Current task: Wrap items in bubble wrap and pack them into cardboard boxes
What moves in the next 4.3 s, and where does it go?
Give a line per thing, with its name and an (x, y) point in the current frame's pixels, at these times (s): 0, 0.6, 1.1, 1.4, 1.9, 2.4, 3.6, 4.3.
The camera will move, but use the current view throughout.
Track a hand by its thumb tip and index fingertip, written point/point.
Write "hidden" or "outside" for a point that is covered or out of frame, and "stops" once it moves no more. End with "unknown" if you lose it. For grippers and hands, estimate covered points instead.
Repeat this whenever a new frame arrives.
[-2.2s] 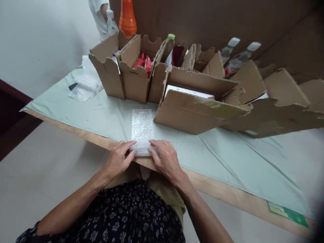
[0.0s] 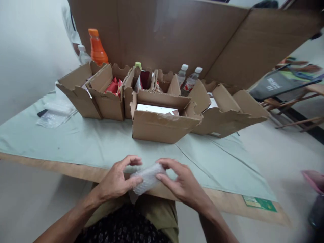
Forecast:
bubble wrap strip: (147, 178) (187, 111) (181, 110) (182, 111) (184, 112) stops
cardboard box with white carton: (161, 123) (161, 123) (161, 123) (161, 123) (164, 122) (139, 124) (183, 143) (193, 133)
left hand: (138, 171)/(140, 159) (139, 141)/(135, 126) (139, 142)/(136, 127) (139, 143)/(137, 127) (144, 138)/(134, 119) unknown
right hand: (159, 171)/(157, 165) (189, 108)/(192, 109) (184, 108)/(184, 105) (181, 110)/(182, 108) (184, 130)/(185, 121) (174, 145)/(177, 132) (207, 137)/(208, 124) (208, 138)/(198, 123)

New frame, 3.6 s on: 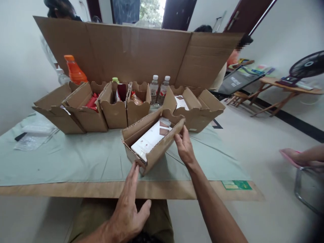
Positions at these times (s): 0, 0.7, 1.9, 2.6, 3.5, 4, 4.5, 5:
cardboard box with white carton: (153, 140) (160, 131) (154, 100) stops
cardboard box with cracker bag: (139, 101) (139, 101) (136, 103) (144, 143) (163, 127) stops
bubble wrap strip: hidden hidden hidden hidden hidden (39, 126) (54, 148) (111, 170)
left hand: (144, 196)/(138, 166) (168, 191)/(168, 160) (151, 185)/(159, 177) (118, 166)/(107, 150) (89, 143)/(90, 135) (33, 128)/(36, 125) (32, 165)/(33, 163) (86, 174)/(93, 176)
right hand: (175, 132)/(178, 121) (176, 133)/(170, 122) (143, 111)/(142, 100) (170, 165)/(165, 162) unknown

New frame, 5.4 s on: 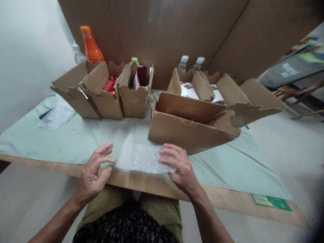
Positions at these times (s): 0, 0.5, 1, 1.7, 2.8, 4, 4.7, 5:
bubble wrap strip: (143, 158) (149, 160) (144, 159) (145, 159) (129, 163) (138, 160) (135, 162) (132, 159)
left hand: (108, 166)/(113, 165) (139, 173)/(143, 168) (142, 170)/(142, 151) (139, 171)/(142, 156) (112, 188)/(117, 169) (126, 177)/(130, 169) (128, 166)/(131, 160) (121, 167)/(120, 157)
right hand: (168, 163)/(158, 163) (185, 171)/(171, 167) (141, 165)/(140, 151) (158, 169)/(155, 157) (139, 172)/(132, 161) (143, 175)/(138, 171) (142, 174)/(139, 166) (141, 164)/(137, 160)

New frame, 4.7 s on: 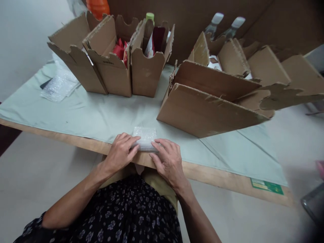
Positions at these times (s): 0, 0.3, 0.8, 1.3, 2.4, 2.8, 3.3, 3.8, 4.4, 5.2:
cardboard box with cracker bag: (210, 103) (210, 103) (210, 103) (216, 104) (218, 97) (203, 121) (243, 136) (166, 109) (164, 100) (181, 91)
bubble wrap strip: (145, 140) (142, 137) (166, 159) outside (182, 106) stops
left hand: (137, 143)/(141, 138) (131, 143)/(130, 133) (159, 161)/(163, 153) (188, 107)/(199, 106) (167, 111)/(165, 83) (163, 135)/(161, 116) (175, 148)/(173, 117) (151, 153)/(135, 124) (160, 157)/(152, 129) (175, 150)/(174, 124)
right hand: (152, 151)/(148, 144) (151, 142)/(146, 138) (166, 163)/(164, 153) outside (305, 115)/(321, 97) (220, 139)/(223, 129) (258, 157)/(252, 143) (201, 99)/(204, 82) (193, 90)/(194, 77) (199, 97)/(187, 90)

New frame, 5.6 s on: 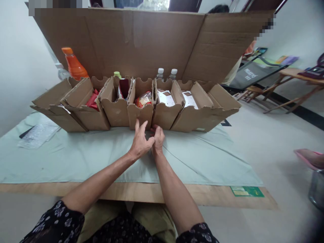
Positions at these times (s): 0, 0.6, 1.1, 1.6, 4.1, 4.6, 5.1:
cardboard box with cracker bag: (141, 106) (141, 89) stops
cardboard box with red and white pouch: (117, 103) (114, 101) (103, 123) (147, 172) (155, 130) stops
long bubble wrap strip: hidden hidden hidden hidden (22, 132) (2, 179) (82, 217)
left hand: (152, 137)/(147, 121) (117, 172)/(123, 167) (98, 171)/(93, 159) (109, 181)/(106, 159) (10, 140)/(6, 137) outside (40, 181)/(53, 179)
right hand: (159, 126)/(152, 126) (126, 112)/(126, 99) (123, 141)/(117, 142) (191, 189)/(196, 157) (168, 175)/(170, 169) (154, 179)/(155, 165) (130, 213)/(124, 195)

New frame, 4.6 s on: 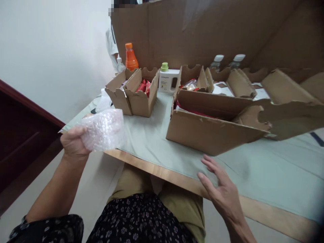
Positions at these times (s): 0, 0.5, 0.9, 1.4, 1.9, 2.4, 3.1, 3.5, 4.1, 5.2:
long bubble wrap strip: (103, 130) (143, 172) (186, 165) (181, 159) (183, 160) (162, 161) (153, 141) (155, 140) (154, 145) (152, 147)
left hand: (90, 123)/(92, 114) (125, 136)/(126, 140) (152, 145)/(148, 132) (163, 161)/(171, 149) (151, 147)/(152, 138) (143, 127)/(146, 120) (146, 152)/(147, 141) (147, 148)/(149, 135) (146, 154)/(149, 149) (146, 145)/(145, 139)
right hand: (199, 171)/(199, 160) (178, 188)/(168, 174) (224, 163)/(222, 160) (173, 163)/(173, 151) (231, 170)/(230, 165) (191, 188)/(188, 173) (168, 153)/(166, 145) (164, 164)/(156, 158) (160, 163)/(156, 157) (159, 155)/(156, 150)

